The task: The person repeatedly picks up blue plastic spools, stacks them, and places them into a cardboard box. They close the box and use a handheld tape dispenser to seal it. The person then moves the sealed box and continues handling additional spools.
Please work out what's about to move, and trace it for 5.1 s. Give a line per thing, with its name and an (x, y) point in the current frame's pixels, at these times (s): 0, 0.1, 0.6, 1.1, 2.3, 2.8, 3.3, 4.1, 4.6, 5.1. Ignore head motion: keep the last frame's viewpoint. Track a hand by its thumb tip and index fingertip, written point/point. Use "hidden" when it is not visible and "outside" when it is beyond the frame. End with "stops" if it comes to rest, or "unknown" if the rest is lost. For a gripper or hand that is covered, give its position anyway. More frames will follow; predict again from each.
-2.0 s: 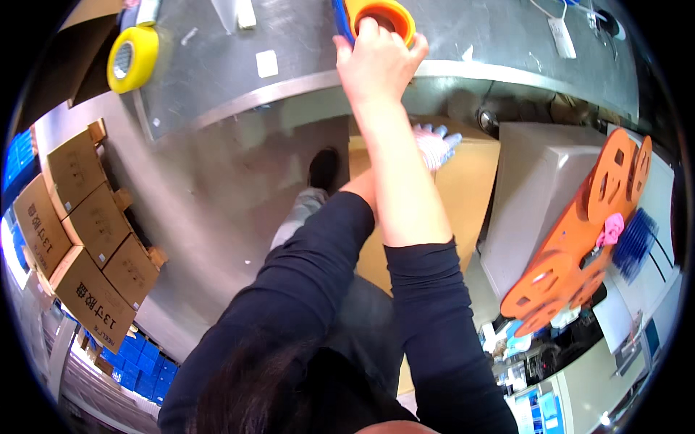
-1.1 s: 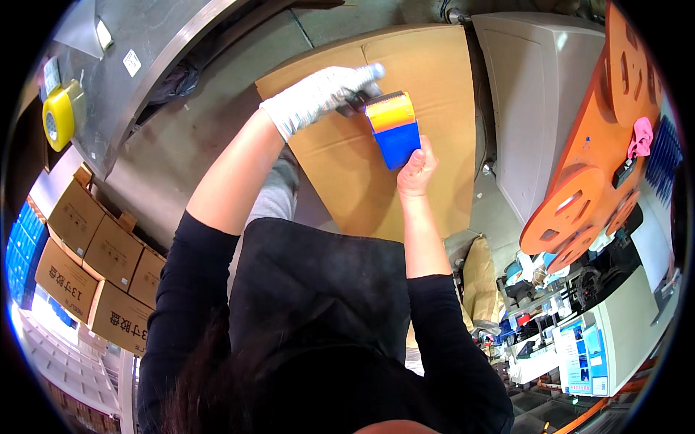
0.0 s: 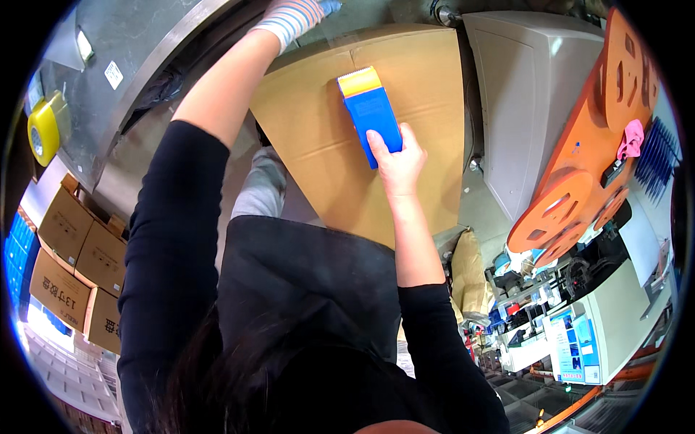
blue and orange tape dispenser: (369, 114) (369, 113) (368, 106) (407, 256) (380, 209) (399, 282) outside hidden hidden hidden
closed cardboard box: (367, 136) (367, 136) (367, 136) (359, 161) (363, 154) (337, 124) (388, 149) (358, 167) (347, 186) (252, 276)
left hand: (331, 11)/(323, 10) (342, 32)/(334, 27) (369, 52)/(392, 22) (404, 214)/(422, 202) (374, 225)/(378, 216) (359, 227)/(369, 216) (351, 75)/(374, 50) (308, 82)/(302, 84) (306, 87)/(306, 96) (134, 279)/(151, 266)
right hand: (366, 133)/(386, 136) (367, 132)/(386, 134) (362, 122)/(380, 124) (395, 255)/(403, 246) (374, 218)/(378, 220) (399, 277)/(392, 271) (226, 28)/outside (408, 227)/(408, 226) (431, 239)/(422, 226) (453, 263)/(437, 239)

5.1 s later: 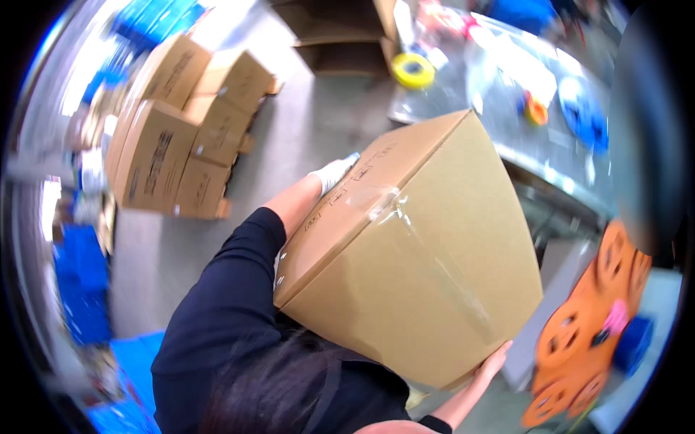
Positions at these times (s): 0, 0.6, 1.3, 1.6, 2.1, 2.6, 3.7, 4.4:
closed cardboard box: (418, 250) (305, 192) (235, 81) (224, 64) (222, 58) (199, 63) (190, 77) (197, 71)
left hand: (356, 157)/(364, 173) (229, 236)/(246, 234) (186, 144)/(200, 137) (185, 129)/(198, 121) (196, 119)/(207, 111) (172, 104)/(184, 99) (177, 110)/(164, 120) (168, 120)/(162, 132)
right hand: (509, 341)/(496, 335) (413, 130)/(446, 147) (281, 3)/(303, 5) outside outside outside (215, 28)/(220, 30) (238, 13)/(239, 24)

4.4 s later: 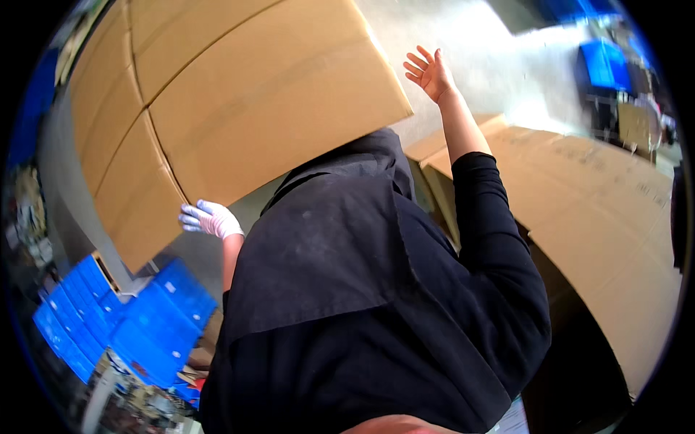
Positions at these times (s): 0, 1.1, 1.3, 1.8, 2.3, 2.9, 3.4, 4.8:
closed cardboard box: (277, 98) (275, 115) (270, 111) (266, 121) (289, 113) (289, 113) (289, 113) hidden
open empty cardboard box: (603, 250) (603, 250) (603, 250) (603, 250) (603, 250) (582, 337) outside (380, 382)
left hand: (199, 201)/(183, 207) (188, 218)/(172, 219) (191, 215)/(173, 218) (201, 216)/(183, 219) (247, 148)/(220, 132) (379, 195)/(396, 163) (423, 432)/(450, 423) (370, 334)/(369, 329)
right hand: (437, 48)/(414, 49) (387, 68)/(375, 73) (391, 27)/(382, 34) (360, 4)/(358, 8) (439, 180)/(437, 180) (561, 346)/(571, 342) outside (406, 378)/(407, 375)

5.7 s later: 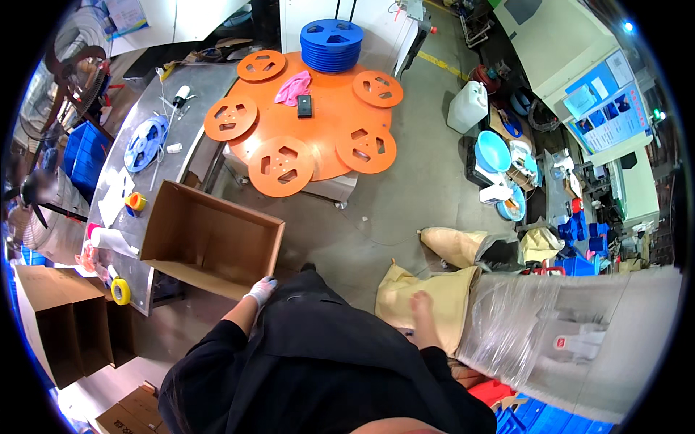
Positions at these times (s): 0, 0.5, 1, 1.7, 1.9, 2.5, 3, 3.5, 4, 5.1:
bunch of blue plastic spools: hidden hidden (334, 38) (331, 99) (331, 97) (337, 81) (336, 81) (339, 101) (334, 102) (332, 107)
left hand: (274, 285)/(275, 280) (295, 213)/(295, 212) (323, 229)/(324, 232) (331, 107)/(322, 116) (332, 108)/(323, 115) (339, 98)/(330, 103) (344, 94)/(335, 99) (345, 108)/(337, 113) (339, 103)/(333, 106) (342, 110)/(338, 114)
right hand: (417, 289)/(415, 289) (387, 194)/(389, 192) (340, 65)/(340, 52) (351, 108)/(342, 102) (353, 75)/(348, 71) (345, 79)/(345, 75) (348, 81)/(348, 77) (342, 65)/(341, 57) (343, 83)/(335, 85) (351, 33)/(351, 31)

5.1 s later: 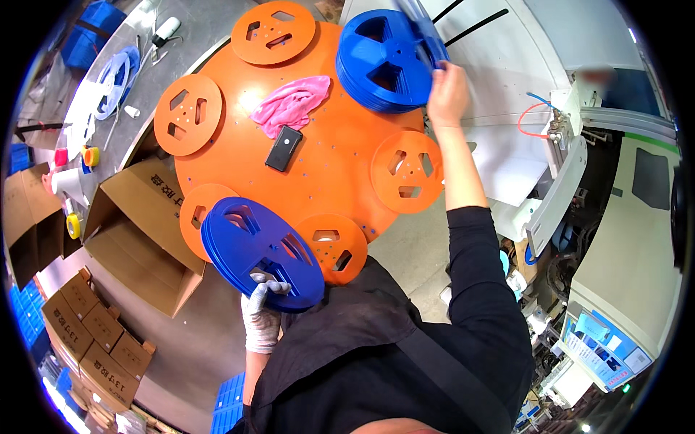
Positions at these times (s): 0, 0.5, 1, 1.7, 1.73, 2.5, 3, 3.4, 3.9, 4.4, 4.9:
bunch of blue plastic spools: (263, 254) (272, 262) (263, 262) (231, 283) (230, 284) (223, 282) (233, 272) (264, 244) (275, 251) (240, 273) (200, 285)
single blue plastic spool: hidden (391, 54) (395, 52) (359, 83) (344, 83) (193, 107) (190, 108) (190, 108) (190, 108) (190, 108) hidden
stack of blue plastic spools: (386, 62) (386, 62) (386, 62) (386, 62) (386, 62) (386, 62) (386, 62) (386, 62) (388, 63) (319, 77) (190, 101)
left hand: (264, 284)/(261, 276) (272, 288)/(271, 281) (265, 292)/(264, 283) (237, 312)/(238, 302) (237, 313)/(237, 303) (242, 329)/(238, 317) (239, 315)/(237, 299) (256, 281)/(252, 265) (274, 305)/(268, 289) (251, 324)/(250, 304) (221, 349)/(223, 328)
right hand: (430, 70)/(435, 65) (378, 109)/(385, 93) (407, 90)/(407, 75) (468, 72)/(431, 79) (452, 65)/(415, 74) (207, 158)/(200, 138) (367, 115)/(373, 102) (288, 255)/(280, 246) (366, 116)/(372, 96) (302, 151)/(305, 128) (215, 148)/(205, 133)

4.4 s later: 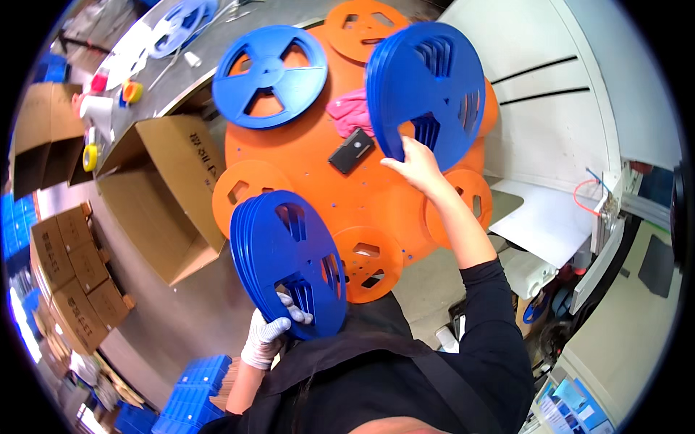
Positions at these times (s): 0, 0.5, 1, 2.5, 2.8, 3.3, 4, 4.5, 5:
bunch of blue plastic spools: (289, 264) (233, 263) (205, 281) outside outside (315, 430) (292, 412) (302, 421) (315, 409)
stack of blue plastic spools: (426, 95) (274, 70) (268, 74) stops
yellow woven sack: hidden hidden hidden (302, 429) (310, 406) (308, 404) (310, 394) (311, 395) (308, 400)
left hand: (288, 322)/(288, 299) (238, 337)/(245, 315) (220, 322)/(223, 298) (290, 389)/(305, 381) (305, 394)/(312, 393) (292, 387)/(293, 385) (282, 376)/(283, 373) (291, 382)/(292, 380) (283, 386)/(285, 384)
right hand: (381, 160)/(389, 139) (283, 126)/(277, 108) (270, 276)/(274, 253) outside outside outside (299, 420)/(300, 419) outside/(292, 433) (304, 415)/(304, 416)

